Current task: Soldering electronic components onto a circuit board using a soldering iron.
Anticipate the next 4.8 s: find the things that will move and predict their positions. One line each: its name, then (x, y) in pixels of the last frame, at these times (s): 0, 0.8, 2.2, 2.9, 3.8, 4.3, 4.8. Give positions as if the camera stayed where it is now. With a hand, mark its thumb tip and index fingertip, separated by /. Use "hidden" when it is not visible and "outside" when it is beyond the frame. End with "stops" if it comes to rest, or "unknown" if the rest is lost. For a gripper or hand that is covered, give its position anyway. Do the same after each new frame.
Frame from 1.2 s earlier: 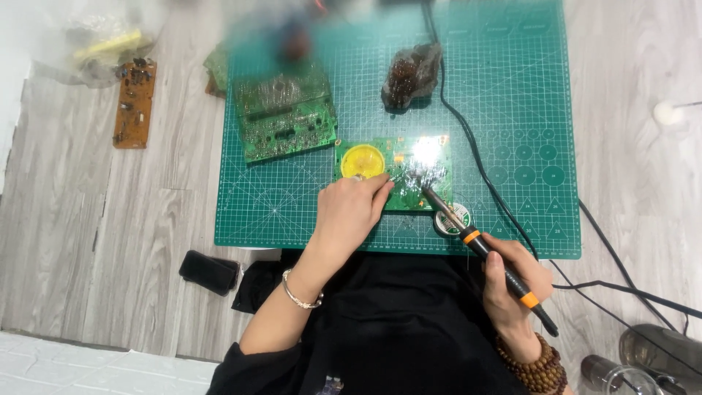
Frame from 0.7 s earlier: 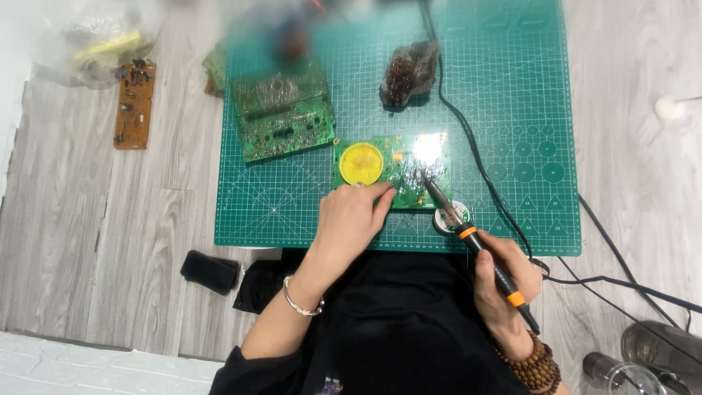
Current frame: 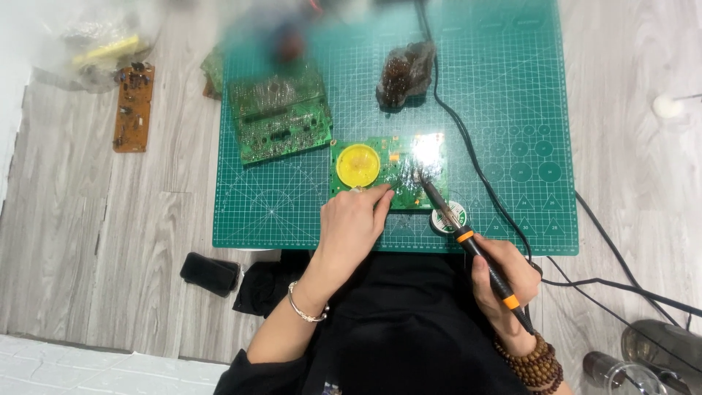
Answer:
left hand: (387, 193)/(384, 187) (386, 195)/(383, 190) (401, 196)/(388, 184) (392, 179)/(380, 189) stops
right hand: (471, 254)/(477, 239) (471, 259)/(476, 243) (480, 249)/(483, 232) (488, 250)/(485, 233) (483, 248)/(484, 230) (477, 248)/(479, 232) (473, 247)/(471, 236)

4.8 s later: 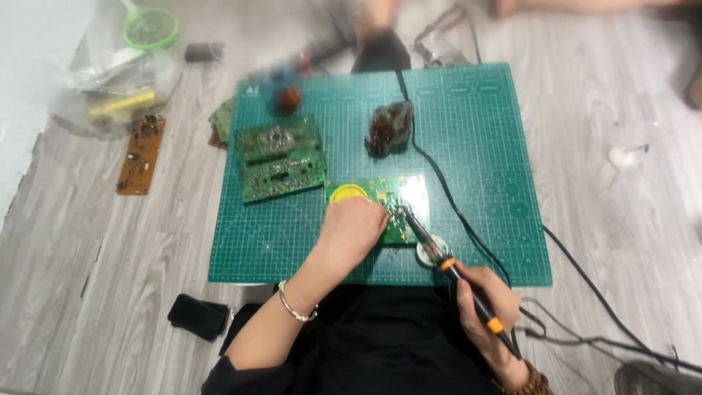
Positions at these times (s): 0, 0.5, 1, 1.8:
black and orange soldering iron: (457, 276) (451, 283) (455, 281) (467, 155)
left hand: (381, 217)/(369, 224) (381, 211)/(368, 216) (373, 211)/(364, 210) (376, 214)/(376, 203)
right hand: (458, 280)/(456, 270) (448, 289)/(453, 278) (453, 287)/(456, 272) (467, 145)/(457, 145)

